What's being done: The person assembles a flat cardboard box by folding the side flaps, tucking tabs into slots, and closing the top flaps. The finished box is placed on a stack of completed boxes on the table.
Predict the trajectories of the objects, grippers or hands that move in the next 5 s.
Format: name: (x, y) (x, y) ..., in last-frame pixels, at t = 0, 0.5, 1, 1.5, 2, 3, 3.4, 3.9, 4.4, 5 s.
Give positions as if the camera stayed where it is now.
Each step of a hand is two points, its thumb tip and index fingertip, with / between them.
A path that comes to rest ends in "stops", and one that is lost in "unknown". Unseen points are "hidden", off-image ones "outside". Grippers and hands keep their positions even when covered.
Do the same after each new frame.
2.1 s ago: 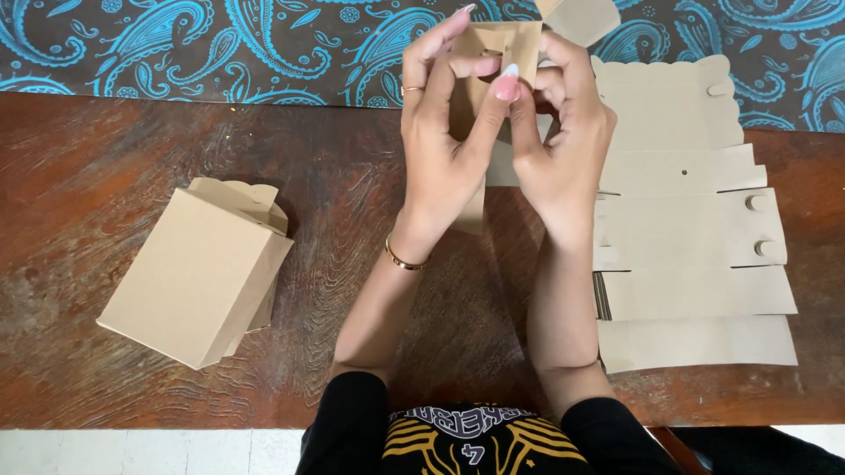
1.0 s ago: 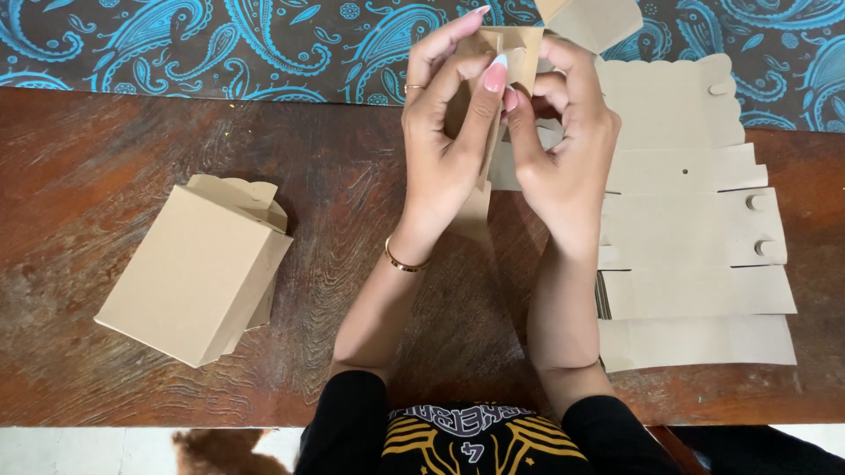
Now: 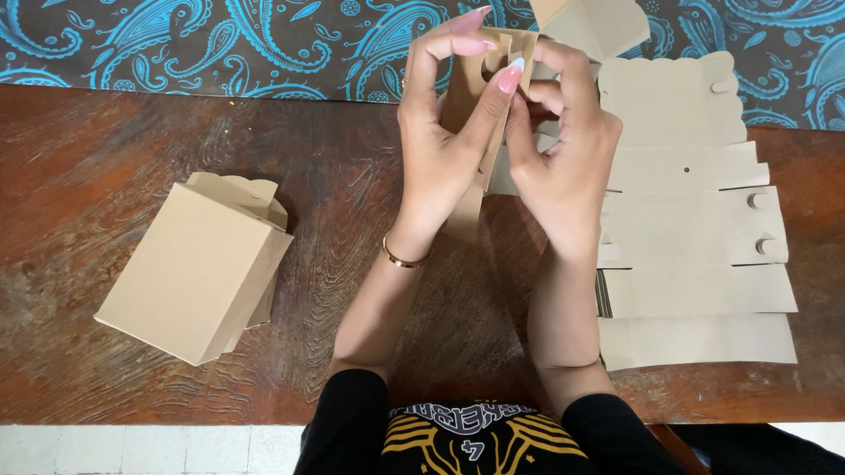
brown cardboard box with scalloped lid: (515, 95) (510, 95) (512, 95) (513, 95) (557, 67) (483, 151) (480, 110) (469, 137) (469, 146) (475, 140)
left hand: (507, 76)/(485, 53) (501, 72)/(477, 45) (509, 75)/(484, 43) (526, 83)/(479, 24) (560, 130)/(526, 18) (474, 192)/(479, 67) (436, 55)/(388, 20) (439, 56)/(435, 47) (478, 74)/(465, 50) (504, 98)/(500, 53)
right hand: (520, 94)/(532, 56) (523, 100)/(524, 53) (541, 101)/(532, 52) (542, 104)/(528, 58) (601, 52)/(614, 42) (490, 185)/(491, 88) (485, 124)/(553, 35) (476, 115)/(530, 48) (514, 84)/(531, 94) (535, 75)/(552, 92)

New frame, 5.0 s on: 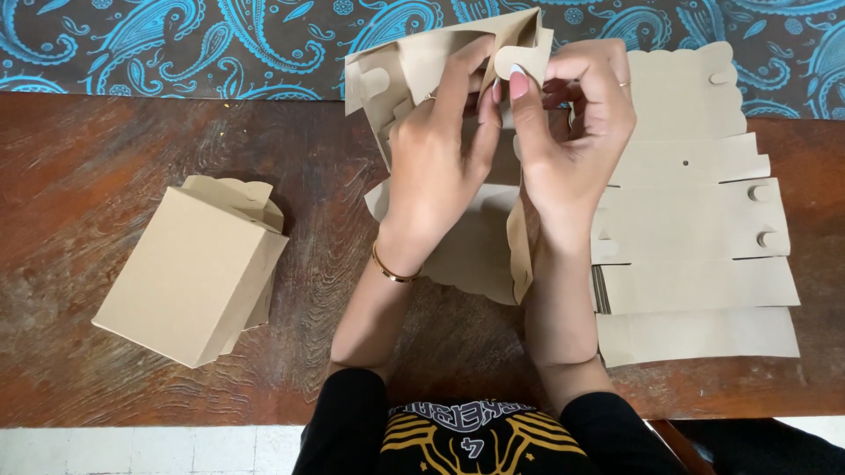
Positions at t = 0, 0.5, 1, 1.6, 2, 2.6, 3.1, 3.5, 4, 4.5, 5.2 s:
brown cardboard box with scalloped lid: (462, 139) (455, 132) (447, 126) (442, 126) (442, 127) (449, 131) (500, 139) (501, 158) (415, 77) (528, 74) (481, 117)
left hand: (491, 94)/(485, 49) (490, 94)/(480, 53) (492, 91)/(502, 54) (486, 110)/(509, 59) (497, 132)/(531, 69) (500, 132)/(537, 71) (375, 60)/(322, 6) (429, 120)/(396, 9) (454, 70)/outside (519, 116)/(488, 23) (502, 93)/(491, 72)
right hand: (519, 71)/(537, 88) (510, 71)/(524, 97) (544, 88)/(563, 10) (534, 87)/(551, 28) (532, 87)/(554, 24) (531, 90)/(558, 25) (639, 61)/(630, 10) (638, 68)/(606, 18) (566, 59)/(557, 45) (552, 62)/(577, 37) (548, 73)/(535, 57)

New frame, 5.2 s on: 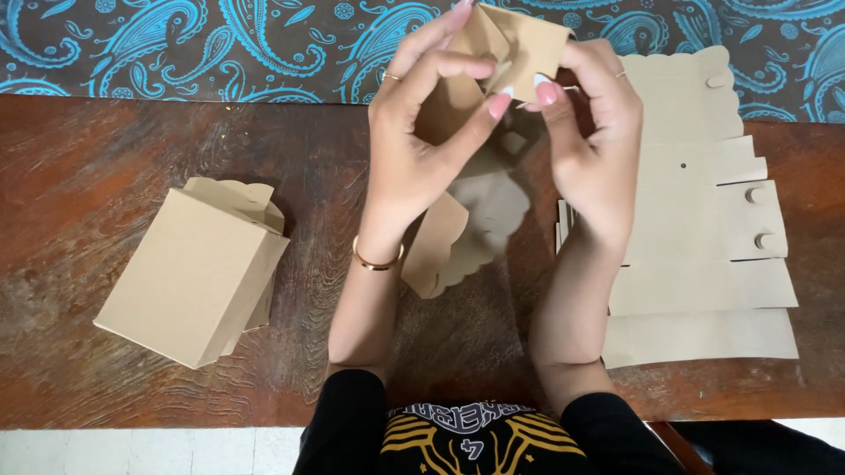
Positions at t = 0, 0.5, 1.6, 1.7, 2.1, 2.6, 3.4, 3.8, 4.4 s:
brown cardboard box with scalloped lid: (482, 119) (500, 120) (494, 102) (494, 98) (526, 102) (482, 102) (438, 115) (459, 115) (518, 94)
left hand: (503, 95)/(492, 75) (505, 83)/(498, 70) (511, 82)/(461, 24) (513, 85)/(459, 17) (555, 148)/(516, 21) (436, 64)/(393, 3) (333, 37)/(350, 18) (324, 53)/outside (367, 91)/(348, 8)
right hand: (547, 75)/(534, 60) (523, 73)/(549, 34) (533, 87)/(524, 63) (534, 88)/(529, 61) (563, 67)/(593, 33) (628, 55)/(630, 30) (525, 152)/(536, 88) (608, 110)/(582, 57) (607, 110)/(627, 37)

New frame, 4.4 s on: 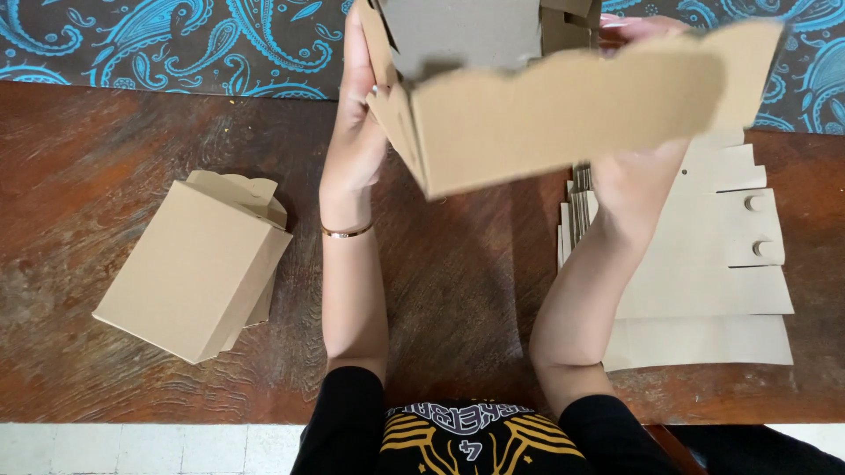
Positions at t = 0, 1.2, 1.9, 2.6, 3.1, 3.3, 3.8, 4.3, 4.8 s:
brown cardboard box with scalloped lid: (528, 92) (500, 77) (470, 85) (452, 80) (456, 81) (457, 82) (445, 101) (467, 97) (474, 104)
left hand: (378, 85)/(360, 2) (466, 114)/(406, 16) (444, 144)/(402, 37) (434, 142)/(380, 33) (435, 138)/(386, 32) (435, 137)/(388, 33) (423, 150)/(387, 49) (420, 149)/(392, 56) (415, 136)/(393, 16)
right hand: (617, 109)/(638, 38) (544, 93)/(609, 27) (496, 144)/(556, 69) (489, 135)/(555, 71) (479, 133)/(560, 61) (484, 135)/(566, 64) (494, 156)/(562, 89) (540, 140)/(580, 45) (559, 143)/(564, 26)

